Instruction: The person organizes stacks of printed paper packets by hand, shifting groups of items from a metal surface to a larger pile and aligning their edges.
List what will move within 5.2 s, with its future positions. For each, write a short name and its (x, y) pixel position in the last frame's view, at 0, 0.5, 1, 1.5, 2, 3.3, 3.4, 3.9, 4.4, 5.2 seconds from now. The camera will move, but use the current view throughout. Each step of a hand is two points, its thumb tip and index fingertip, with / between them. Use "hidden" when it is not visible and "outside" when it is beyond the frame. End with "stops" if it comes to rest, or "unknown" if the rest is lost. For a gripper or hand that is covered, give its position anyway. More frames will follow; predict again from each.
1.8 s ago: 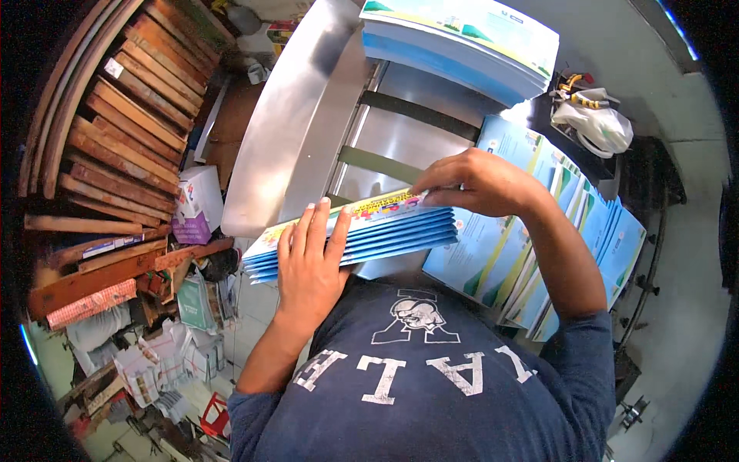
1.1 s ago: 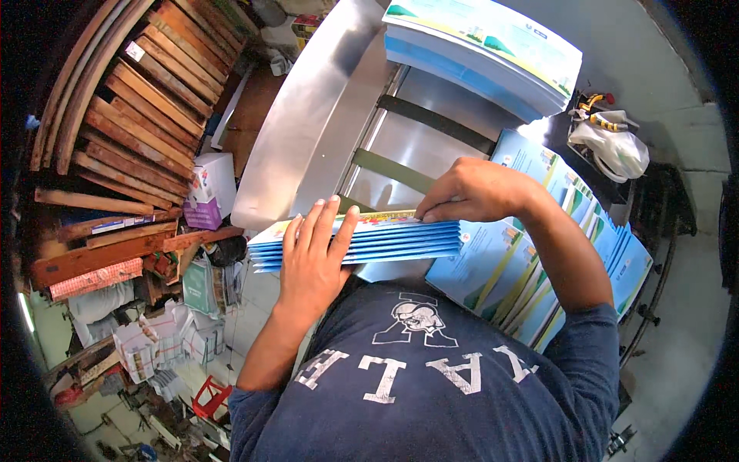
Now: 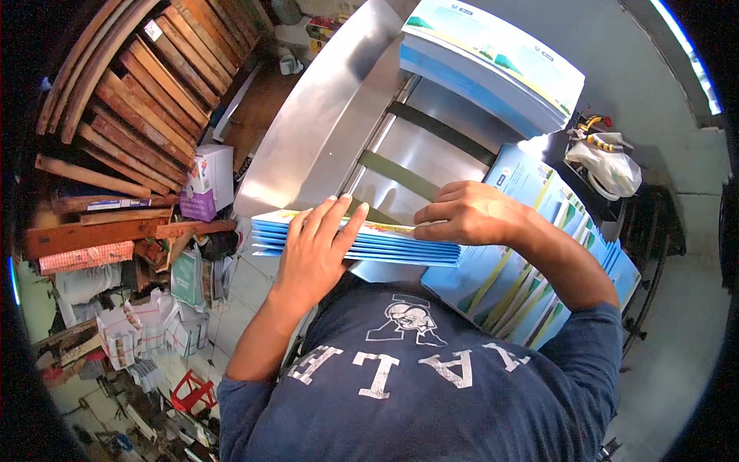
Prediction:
bundle of blue folded booklets: (356, 241) (358, 236) (356, 235) (356, 244) (361, 227) (419, 193) (417, 203) (413, 187) (377, 189) (401, 192)
blue folded booklet: hidden hidden hidden (391, 220) (349, 149) stops
left hand: (339, 253)/(360, 208) (347, 257)/(364, 204) (341, 257)/(357, 204) (353, 260)/(369, 213) (336, 243)/(343, 223) (412, 185)/(406, 147) (428, 194)/(434, 154) (421, 174)/(420, 166) (359, 246)/(354, 199) (363, 271)/(364, 225)
right hand: (438, 237)/(417, 231) (440, 237)/(425, 228) (427, 257)/(408, 234) (432, 214)/(426, 203) (458, 124)/(469, 96) (505, 176)/(516, 153) (490, 165)/(500, 144) (500, 186)/(532, 149) (415, 261)/(431, 226) (532, 398)/(528, 384)

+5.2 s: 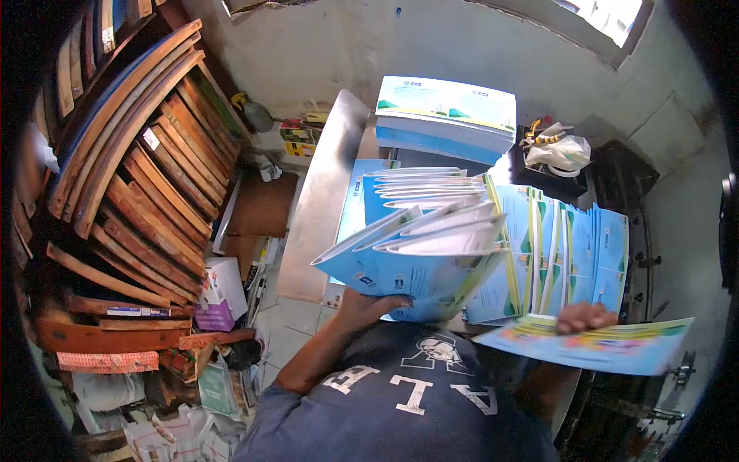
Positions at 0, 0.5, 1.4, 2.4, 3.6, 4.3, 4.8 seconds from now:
bundle of blue folded booklets: (416, 237) (410, 238) (422, 251) (429, 216) (432, 252) (432, 262) (423, 283)
blue folded booklet: (583, 343) (403, 319) (402, 347) hidden hidden hidden hidden
blue folded booklet: hidden hidden hidden (473, 248) (560, 263) (453, 310) hidden
left hand: (407, 309)/(396, 273) (401, 304)/(394, 282) (406, 309)/(401, 288) (407, 273)/(402, 257) (414, 305)/(407, 276) (411, 338)/(408, 284) (403, 346)/(391, 286)
right hand: (586, 337)/(575, 328) (452, 329)/(458, 324) (515, 313)/(505, 307) (495, 268)/(524, 255) (597, 266)/(584, 238) (435, 306)/(449, 259) (425, 318)/(440, 259)

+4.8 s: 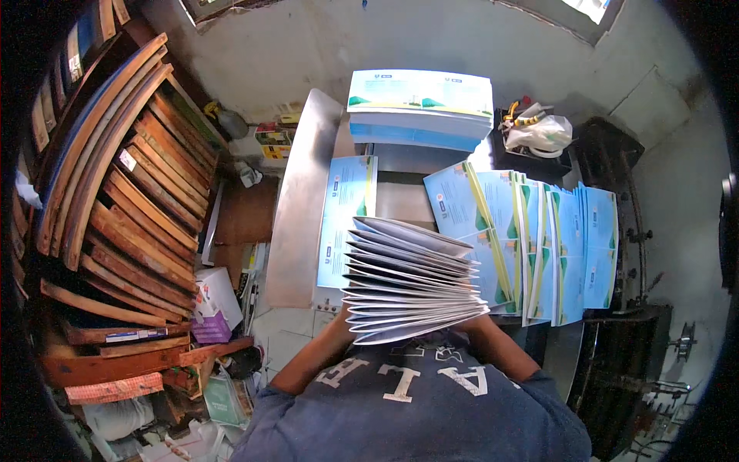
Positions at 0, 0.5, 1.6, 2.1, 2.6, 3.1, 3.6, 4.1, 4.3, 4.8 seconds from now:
bundle of blue folded booklets: (412, 281) (435, 301) (391, 300) stops
left hand: (398, 344)/(380, 287) (408, 333)/(363, 259) (373, 309)/(379, 290) (375, 315)/(384, 264) (381, 317)/(383, 263) (377, 324)/(387, 270) (373, 328)/(403, 289) (372, 323)/(406, 307) (372, 320)/(406, 306) (373, 323)/(404, 315)
right hand: (418, 315)/(428, 254) (435, 309)/(444, 268) (461, 319)/(463, 300) (456, 333)/(460, 313) (451, 331)/(455, 320) (450, 339)/(453, 334) (459, 335)/(450, 324) (457, 328)/(455, 323) (453, 329)/(450, 322) (456, 327)/(447, 323)

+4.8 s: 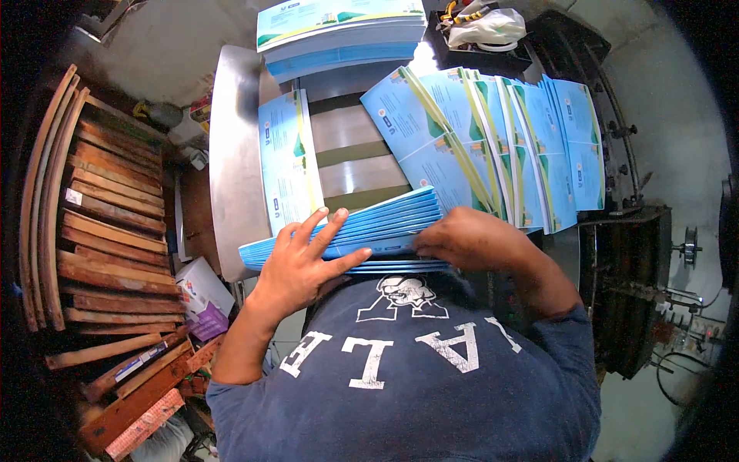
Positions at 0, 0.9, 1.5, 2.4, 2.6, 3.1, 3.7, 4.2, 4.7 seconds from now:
blue folded booklet: hidden hidden hidden hidden hidden hidden (370, 83) (295, 165) (295, 165)
left hand: (338, 269)/(367, 252) (340, 267)/(368, 254) (342, 270)/(368, 256) (337, 267)/(361, 245) (338, 269)/(364, 242) (343, 266)/(367, 242) (353, 262)/(364, 231) (339, 264)/(355, 230) (338, 272)/(363, 230)
right hand: (432, 252)/(422, 250) (432, 260)/(428, 257) (438, 267)/(423, 261) (469, 244)/(467, 230) (445, 246)/(446, 236) (453, 251)/(457, 242) outside (417, 190)/(405, 175) (433, 237)/(433, 229)

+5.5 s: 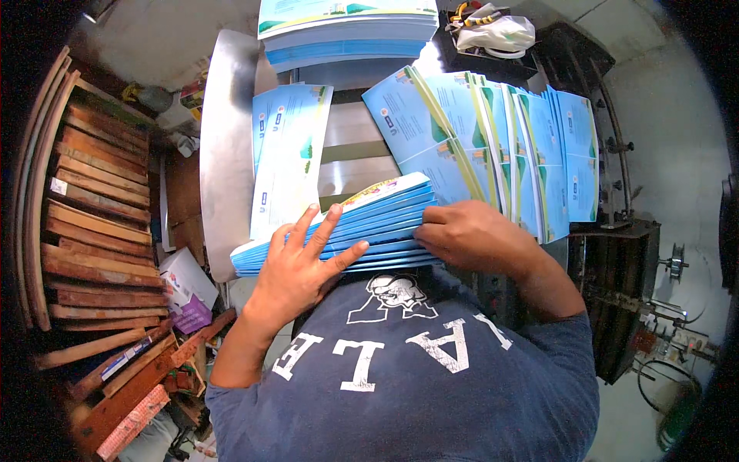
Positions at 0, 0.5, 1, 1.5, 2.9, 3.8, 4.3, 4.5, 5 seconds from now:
bundle of blue folded booklets: (341, 232) (342, 236) (343, 240) (341, 240) (335, 243) (341, 243) (329, 246) (334, 238) (336, 232)
blue folded booklet: hidden hidden hidden (381, 237) (316, 132) (290, 151) stops
left hand: (337, 268)/(367, 245) (333, 269)/(364, 250) (338, 272)/(366, 254) (339, 280)/(340, 217) (342, 260)/(367, 232) (327, 273)/(338, 221) (318, 259)/(330, 222) (339, 254)/(338, 203) (322, 250)/(342, 201)
right hand: (436, 245)/(435, 239) (430, 254)/(424, 245) (420, 254)/(412, 245) (442, 241)/(440, 235) (299, 44)/(301, 39) (413, 265)/(436, 197) (386, 248)/(401, 194) (391, 248)/(420, 176) (399, 289)/(409, 262)

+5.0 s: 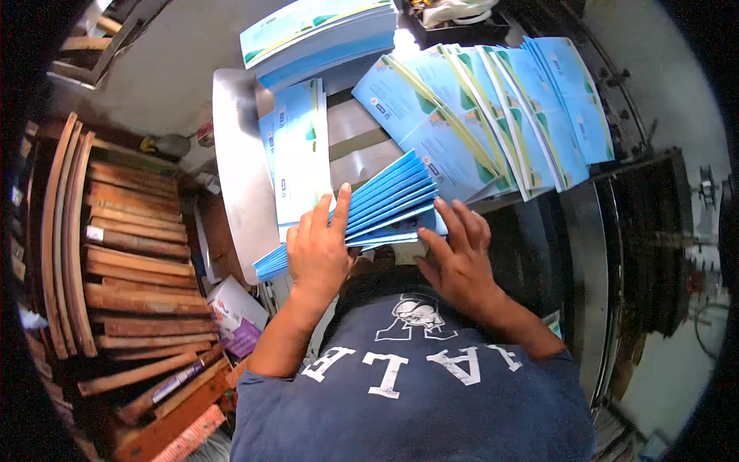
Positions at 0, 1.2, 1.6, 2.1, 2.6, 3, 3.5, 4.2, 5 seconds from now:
bundle of blue folded booklets: (350, 216) (342, 225) (369, 252) (467, 351) (465, 405) (441, 394) (446, 394) (448, 394) hidden
left hand: (343, 238)/(348, 184) (287, 267)/(254, 236) (272, 253)/(268, 225) (451, 307)/(451, 290) (479, 385)/(481, 378) (439, 375)/(442, 366) (442, 374)/(442, 360) (395, 325)/(391, 311) (395, 127)/(397, 130)
right hand: (424, 262)/(426, 232) (408, 213)/(412, 181) (430, 256)/(454, 224) (498, 373)/(500, 363) (466, 427)/(466, 422) (449, 410)/(450, 412) (455, 388)/(461, 405) (451, 398)/(455, 412) (458, 137)/(477, 113)

